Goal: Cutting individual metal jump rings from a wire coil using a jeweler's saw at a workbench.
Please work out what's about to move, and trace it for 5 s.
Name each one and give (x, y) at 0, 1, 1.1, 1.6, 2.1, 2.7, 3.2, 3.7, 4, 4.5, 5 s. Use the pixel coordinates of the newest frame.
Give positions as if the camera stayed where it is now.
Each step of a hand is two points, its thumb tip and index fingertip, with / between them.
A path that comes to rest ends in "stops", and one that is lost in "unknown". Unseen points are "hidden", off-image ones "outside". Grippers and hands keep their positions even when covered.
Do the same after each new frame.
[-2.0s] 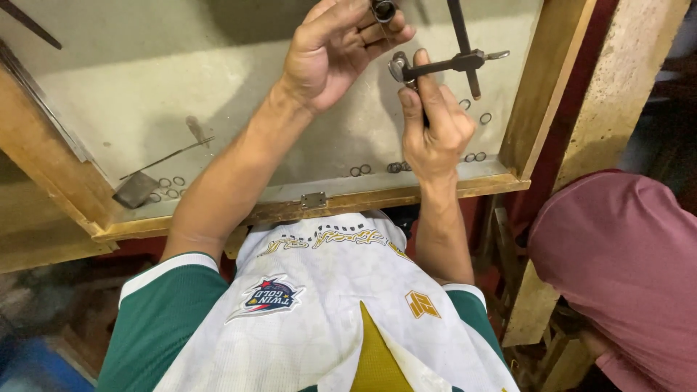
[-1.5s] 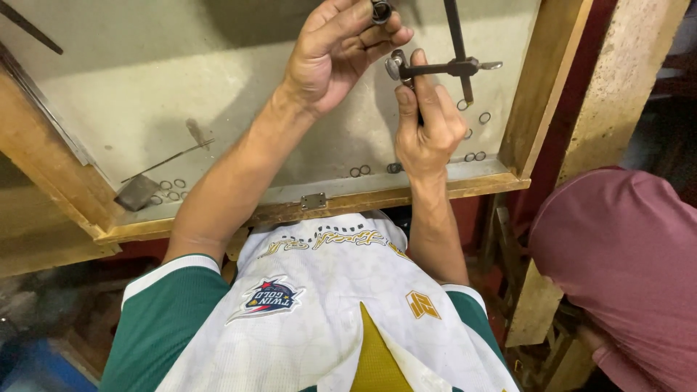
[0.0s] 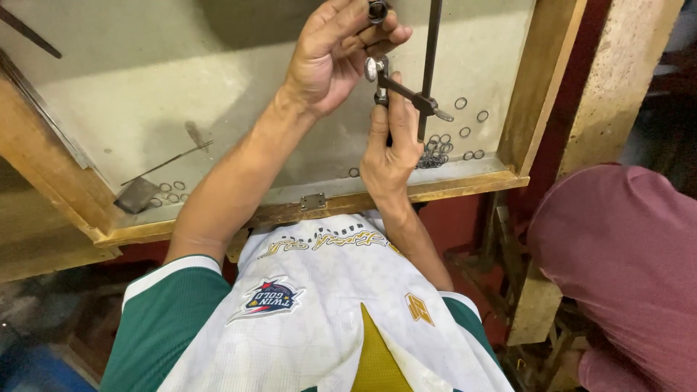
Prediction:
jeweler's saw with black handle: (407, 91) (400, 96) (396, 97) (388, 100) (389, 106) (389, 109) (391, 77) (389, 93) (388, 72) (384, 111) (390, 93)
left hand: (362, 6)/(383, 15) (361, 5)/(382, 12) (361, 6)/(383, 9) (363, 10)/(383, 8) (362, 8)/(380, 9) (366, 12)/(385, 6) stops
right hand: (379, 111)/(395, 84) (378, 114)/(387, 86) (376, 115)/(385, 89) (372, 118)/(379, 99) (374, 125)/(385, 101) (373, 122)/(381, 100) (373, 102)/(381, 78) (372, 116)/(377, 94) (372, 100)/(376, 80) (374, 125)/(377, 107) (375, 109)/(379, 90)

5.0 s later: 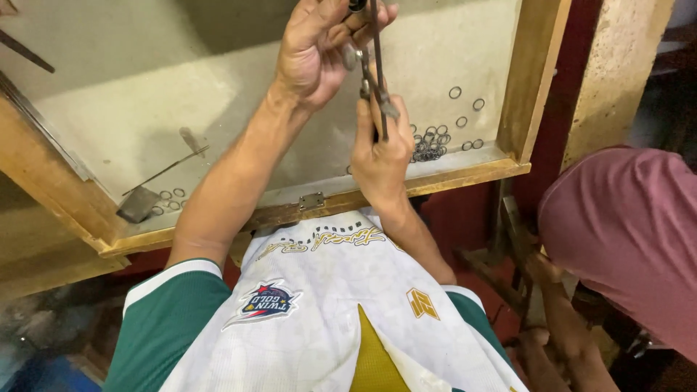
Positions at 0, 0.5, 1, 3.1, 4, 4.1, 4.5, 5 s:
jeweler's saw with black handle: (377, 87) (373, 67) (371, 131) (481, 99) stops
small dark wire coil: (357, 3) (356, 1) (357, 9) (396, 99) (375, 126) (376, 134) (380, 154) (378, 158)
left hand: outside outside (344, 43)/(354, 22) (270, 10)/(264, 7) (367, 135)/(364, 128) (367, 143)/(366, 135) (372, 161)/(372, 155) (371, 169)/(370, 161)
right hand: (364, 105)/(367, 84) (361, 97)/(366, 70) (357, 142)/(362, 123) (400, 99)/(411, 89) (365, 125)/(383, 107) (368, 131)/(384, 116) (374, 147)/(383, 139) (379, 126)/(387, 142)

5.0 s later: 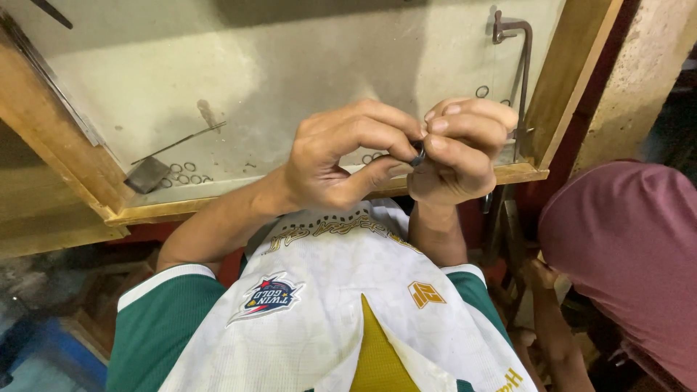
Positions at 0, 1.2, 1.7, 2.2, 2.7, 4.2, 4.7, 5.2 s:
small dark wire coil: (418, 154) (415, 156) (411, 118) (402, 121) (375, 141) (391, 120) (386, 141) (375, 176)
left hand: (413, 165)/(414, 156) (408, 162)/(411, 157) (401, 128)/(400, 124) (388, 126)/(390, 123) (359, 139)/(371, 136) (378, 118)/(384, 125) (376, 140)/(383, 140) (361, 176)/(370, 171)
right hand: (419, 120)/(427, 138) (415, 124)/(420, 141) (409, 132)/(417, 105) (400, 134)/(412, 112) (376, 148)/(393, 138) (382, 131)/(403, 126) (377, 148)/(398, 144) (365, 176)/(390, 178)

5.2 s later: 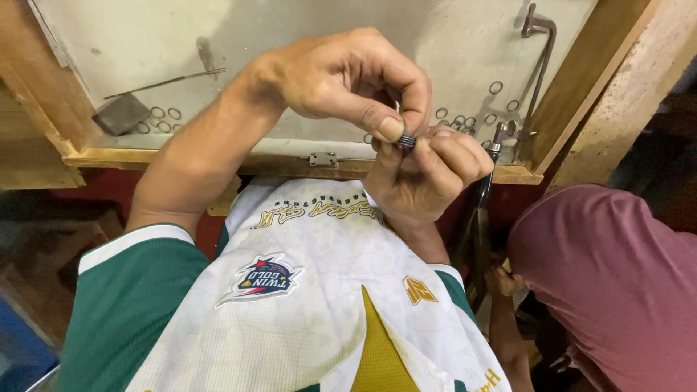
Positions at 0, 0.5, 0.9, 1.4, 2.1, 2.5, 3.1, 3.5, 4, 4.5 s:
small dark wire coil: (406, 142) (390, 165) (390, 158) (400, 153) (413, 123) (415, 138) (416, 149) (416, 152) (415, 153) (421, 132)
left hand: (397, 137)/(400, 137) (380, 160)/(386, 155) (380, 150)/(387, 148) (391, 145)/(395, 141) (406, 119)/(403, 121) (405, 139)/(406, 135) (409, 145)/(411, 147) (409, 147)/(409, 151) (409, 148)/(408, 151) (416, 137)/(415, 132)
right hand: (392, 142)/(423, 146) (384, 160)/(404, 176) (382, 156)/(403, 167) (391, 154)/(414, 161) (404, 124)/(429, 127) (418, 132)/(427, 128) (437, 142)/(429, 136) (434, 144)/(428, 138) (434, 144)/(426, 141) (425, 132)/(430, 120)

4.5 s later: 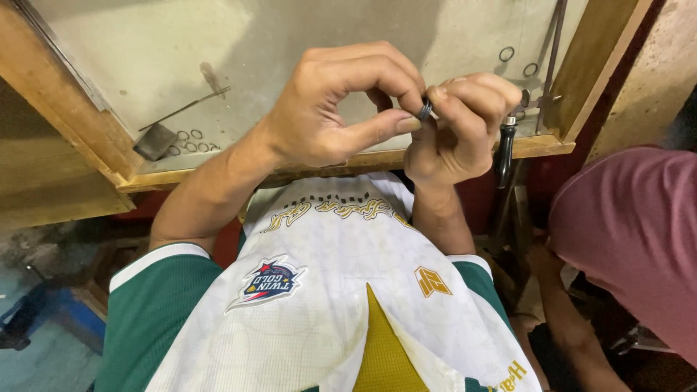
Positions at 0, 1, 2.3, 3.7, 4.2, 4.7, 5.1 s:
small dark wire coil: (425, 110) hidden outside outside outside outside outside
left hand: (418, 117)/(417, 111) outside outside outside outside outside outside
right hand: (430, 110)/(434, 96) (462, 52)/(479, 24) outside outside outside outside outside

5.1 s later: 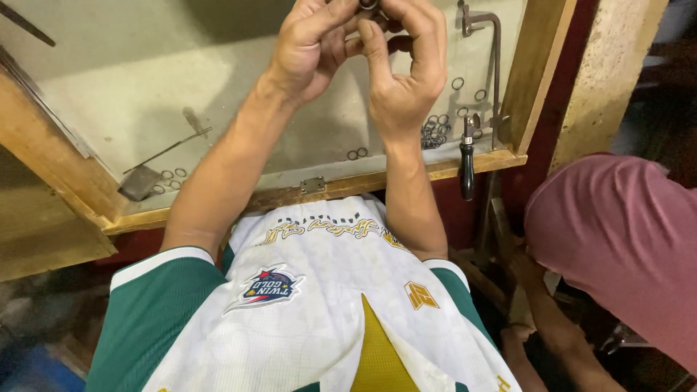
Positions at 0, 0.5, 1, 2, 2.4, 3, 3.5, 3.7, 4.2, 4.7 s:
jeweler's saw with black handle: (494, 96) (492, 93) (492, 88) (416, 47) (423, 41) (423, 41) (392, 67) (402, 62) (391, 70) (388, 70)
right hand: (369, 23)/(386, 1) (456, 149)/(472, 140) (464, 150)/(470, 154) (394, 78)/(406, 54) (407, 72)/(414, 47) (423, 53)/(423, 35) (373, 94)/(384, 69) (377, 91)/(389, 67) (367, 94)/(382, 63) (368, 92)/(381, 65)

